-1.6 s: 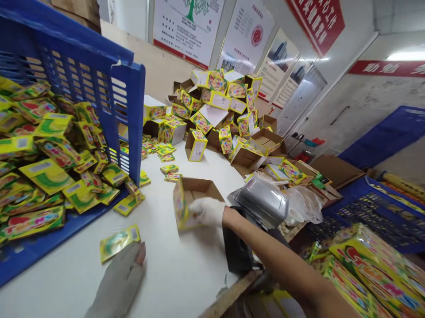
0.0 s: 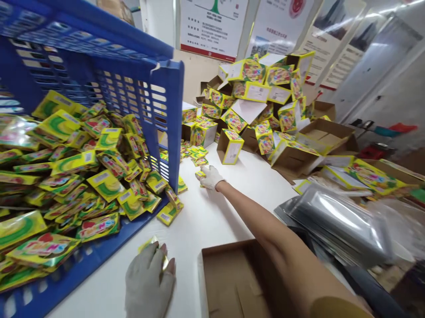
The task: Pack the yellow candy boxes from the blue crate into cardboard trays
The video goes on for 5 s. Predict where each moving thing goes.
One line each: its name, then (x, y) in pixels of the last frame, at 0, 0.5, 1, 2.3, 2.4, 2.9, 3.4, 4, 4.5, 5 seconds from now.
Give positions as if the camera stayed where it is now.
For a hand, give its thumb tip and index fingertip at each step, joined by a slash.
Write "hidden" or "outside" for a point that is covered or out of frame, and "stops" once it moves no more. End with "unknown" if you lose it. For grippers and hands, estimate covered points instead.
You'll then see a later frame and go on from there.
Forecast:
left hand: (167, 258)/(165, 248) (167, 262)/(168, 246) (167, 259)/(171, 266) (127, 280)/(134, 274) (122, 255)/(128, 246) (130, 223)/(131, 211) outside outside unknown
right hand: (198, 179)/(201, 169) (181, 227)/(178, 223) (191, 207)/(189, 201) (242, 217)/(239, 197) (264, 266)/(251, 233) outside/(271, 273) outside/(166, 308) outside unknown

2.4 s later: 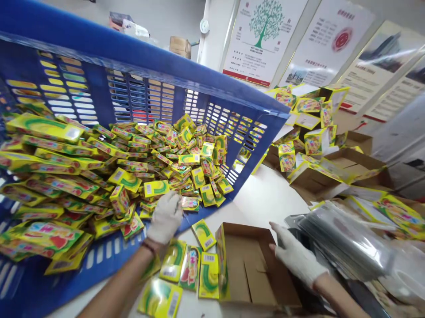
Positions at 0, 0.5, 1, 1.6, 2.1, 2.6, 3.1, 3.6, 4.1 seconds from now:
stack of yellow candy boxes: hidden hidden (211, 254) outside outside (174, 307) (169, 279) (173, 281) (246, 296)
left hand: (178, 204)/(180, 201) (182, 189)/(182, 183) (187, 276)/(194, 252) (153, 279)/(147, 266) (160, 311)/outside (127, 294)/(134, 280) (148, 289)/(151, 278) (146, 268)/(157, 248) (240, 314)/(229, 285)
right hand: (269, 242)/(263, 220) (287, 274)/(274, 246) (212, 253)/(208, 231) outside/(193, 291) outside (185, 311)/(180, 287) unknown

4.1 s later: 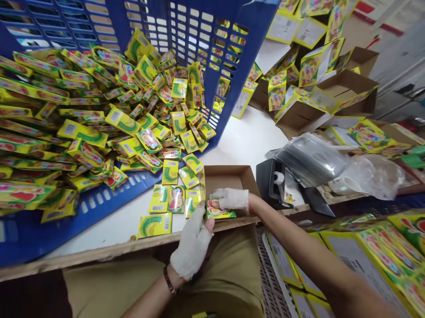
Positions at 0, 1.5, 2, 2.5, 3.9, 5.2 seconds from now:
stack of yellow candy boxes: hidden (172, 220) (172, 221) (135, 229) (221, 188) (214, 188)
left hand: (213, 220)/(208, 205) (150, 213)/(147, 202) (168, 175)/(163, 174) unknown
right hand: (213, 205)/(215, 207) (170, 214)/(171, 213) (167, 222)/(177, 199) (139, 239)/(130, 225) (216, 187)/(221, 189) (220, 197)/(205, 180)

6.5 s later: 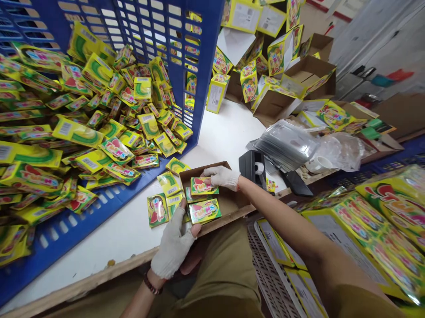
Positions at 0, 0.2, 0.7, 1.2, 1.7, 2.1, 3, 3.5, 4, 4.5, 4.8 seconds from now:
stack of yellow candy boxes: (204, 185) (202, 187) (200, 189) (205, 181) (197, 196) (193, 199) (197, 196) stops
stack of yellow candy boxes: (157, 210) (157, 210) (157, 210) (157, 210) (157, 210) (157, 210) (172, 199) (196, 178) (191, 172) (213, 169) (204, 176)
yellow candy box: (175, 205) (175, 205) (175, 205) (175, 205) (175, 205) (175, 205) (175, 205) (176, 210) (174, 199) (202, 212) (219, 198)
left hand: (197, 221)/(185, 200) (196, 221)/(184, 200) (204, 223)/(203, 210) (211, 211)/(203, 212) (198, 222)/(186, 199) (186, 227)/(181, 204) (166, 219)/(153, 195) (179, 219)/(174, 202) (173, 204)/(170, 193) (202, 208)/(201, 204) (218, 202)/(213, 202)
right hand: (203, 183)/(200, 182) (199, 183)/(198, 184) (198, 183)/(203, 189) (204, 178)/(203, 180) (195, 193)/(200, 196) (187, 193)/(192, 196) (171, 189)/(165, 180) (206, 167)/(201, 161) (199, 168)/(199, 163) (222, 167)/(223, 161) (212, 175)/(211, 171)

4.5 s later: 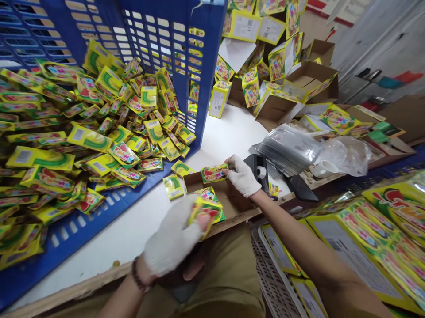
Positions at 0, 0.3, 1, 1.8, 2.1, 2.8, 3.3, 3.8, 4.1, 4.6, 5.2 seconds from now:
open cardboard tray: (220, 200) (220, 200) (220, 200) (220, 200) (220, 200) (220, 200) (213, 201) (212, 199) (212, 199) (214, 202) (215, 202)
stack of yellow candy boxes: (215, 173) (207, 180) (198, 185) (213, 172) (198, 180) (208, 176) (211, 178) (197, 188) (196, 186) (201, 184) (198, 187)
yellow candy box: (205, 215) (221, 201) (218, 203) (206, 194) (194, 176) hidden hidden hidden hidden hidden hidden
left hand: (205, 212)/(203, 208) (220, 206)/(216, 206) (216, 204)/(210, 207) (209, 190)/(209, 194) (195, 173)/(198, 175) unknown
right hand: (225, 171)/(225, 165) (214, 179)/(214, 175) (203, 184)/(204, 177) (215, 166)/(207, 176) (204, 196)/(199, 182) (219, 181)/(216, 178) (224, 181)/(218, 174) (201, 187)/(205, 183) (200, 183)/(208, 181) (211, 182)/(217, 178) (209, 184)/(207, 182)

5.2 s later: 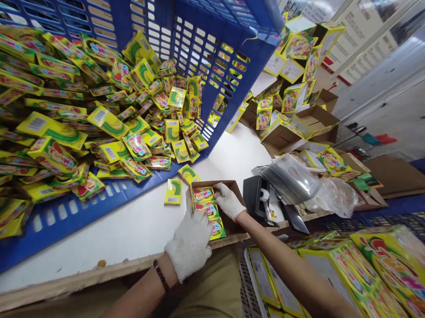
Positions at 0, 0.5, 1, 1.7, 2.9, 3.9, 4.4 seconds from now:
open cardboard tray: (219, 215) (221, 213) (221, 213) (219, 212) (194, 216) stops
yellow candy box: (173, 192) (176, 190) (203, 188) (205, 192) (180, 192) hidden hidden
left hand: (211, 245)/(210, 231) (183, 204)/(183, 193) unknown
right hand: (216, 194)/(213, 191) (207, 202)/(205, 194) (210, 196)/(202, 190) (212, 189)/(211, 188) (189, 202)/(192, 191) unknown

